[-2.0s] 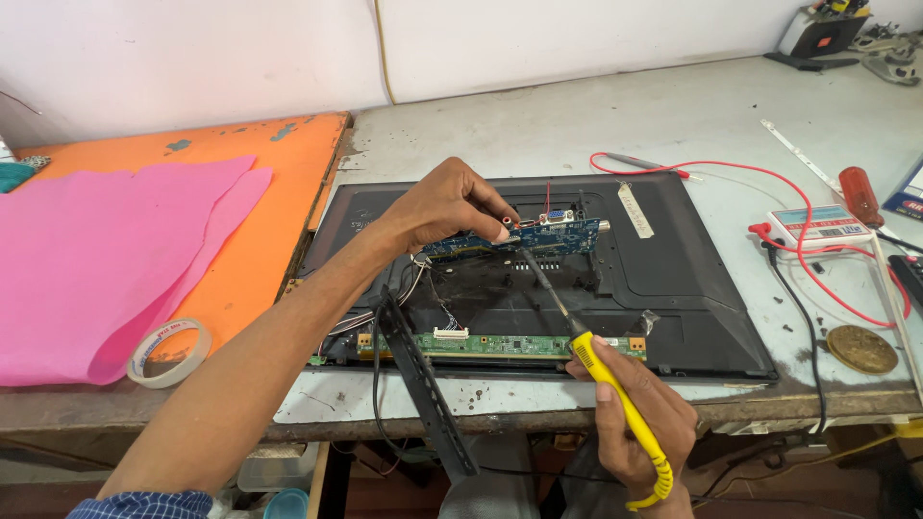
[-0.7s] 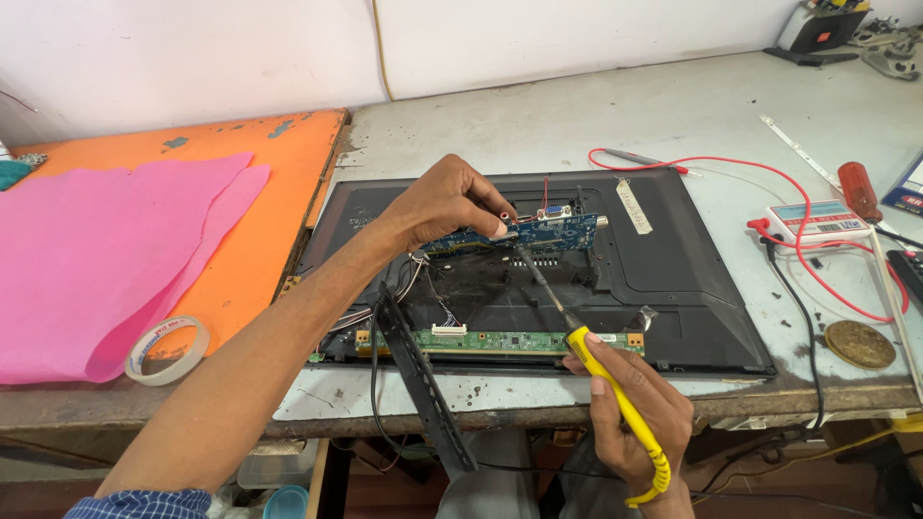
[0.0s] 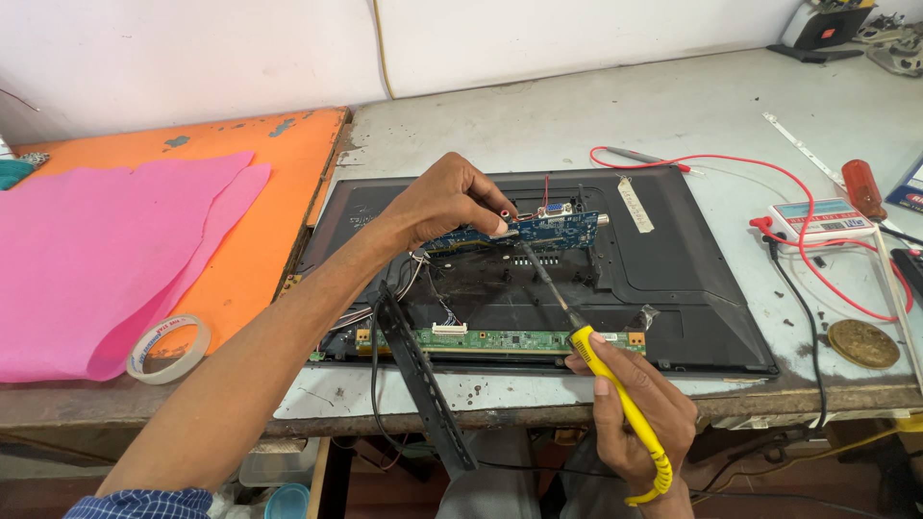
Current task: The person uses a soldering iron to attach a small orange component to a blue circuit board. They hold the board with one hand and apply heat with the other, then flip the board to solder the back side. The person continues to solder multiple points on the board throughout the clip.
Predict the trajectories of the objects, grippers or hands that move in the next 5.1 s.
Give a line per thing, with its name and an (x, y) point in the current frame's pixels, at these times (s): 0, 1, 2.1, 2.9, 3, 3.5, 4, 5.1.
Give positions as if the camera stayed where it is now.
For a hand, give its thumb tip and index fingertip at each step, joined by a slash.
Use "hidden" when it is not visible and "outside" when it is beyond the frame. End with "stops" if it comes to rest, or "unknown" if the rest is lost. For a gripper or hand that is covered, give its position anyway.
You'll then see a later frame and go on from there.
yellow soldering iron: (596, 359) (597, 352) (628, 364) (612, 355) (611, 354) (605, 348) stops
blue circuit board: (511, 234) (510, 226) (500, 208) (511, 229) stops
left hand: (497, 233)/(508, 218) (500, 225)/(510, 210) (484, 208)/(494, 193) (500, 227)/(509, 214) stops
right hand: (605, 371)/(597, 332) (608, 358)/(600, 320) (647, 382)/(633, 337) (626, 363)/(616, 325) (623, 362)/(614, 324) (617, 358)/(607, 320) stops

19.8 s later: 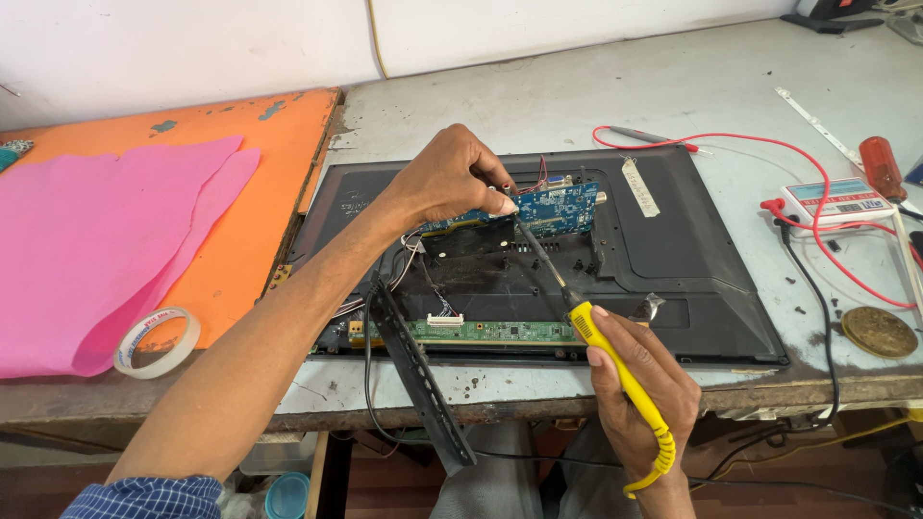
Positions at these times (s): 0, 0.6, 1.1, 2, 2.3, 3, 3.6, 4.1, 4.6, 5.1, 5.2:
yellow soldering iron: (596, 334) (595, 335) (623, 341) (651, 255) (650, 260) stops
blue circuit board: (508, 212) (509, 211) (508, 213) (511, 263) (510, 266) stops
left hand: (506, 212)/(507, 199) (508, 213)/(508, 200) (507, 215)/(506, 202) (515, 305)/(531, 227) (519, 300)/(517, 254) (516, 276)/(513, 268) (516, 275)/(514, 269) (512, 271)/(514, 267) (486, 255)/(516, 263) (497, 262)/(516, 269) (496, 260)/(516, 268)
right hand: (590, 342)/(600, 311) (590, 342)/(600, 311) (626, 347)/(633, 313) (585, 282)/(635, 238) (576, 289)/(637, 241) (571, 292)/(636, 243) stops

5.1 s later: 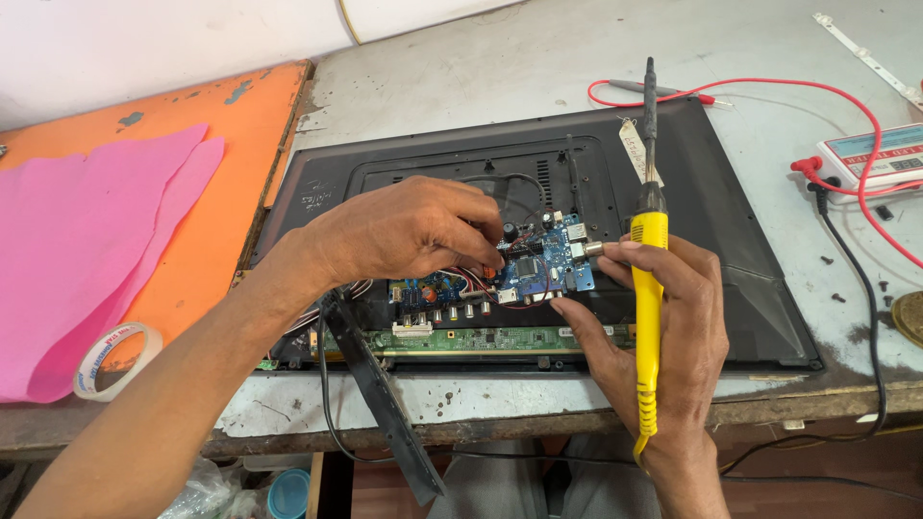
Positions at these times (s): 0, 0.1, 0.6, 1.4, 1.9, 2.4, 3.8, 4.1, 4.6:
yellow soldering iron: (649, 255) (648, 255) (646, 256) (642, 256) (639, 258) (637, 258) (678, 272) (628, 243) (664, 267)
blue circuit board: (492, 271) (492, 271) (493, 271) (492, 271) (493, 271) (493, 272) (526, 276) (491, 265) (521, 283)
left hand: (473, 259)/(496, 267) (472, 257)/(496, 267) (460, 252)/(496, 258) (466, 255)/(497, 260) (473, 252)/(499, 264) (474, 253)/(498, 266) (505, 278)/(549, 235) (460, 349)/(475, 235) (495, 347)/(509, 270)
right hand: (556, 298)/(634, 242) (556, 298)/(633, 243) (557, 297)/(628, 244) (555, 300)/(626, 245) (555, 299)/(623, 243) (555, 300)/(623, 245) (581, 308)/(651, 252) (556, 298)/(621, 245) (580, 313)/(649, 259)

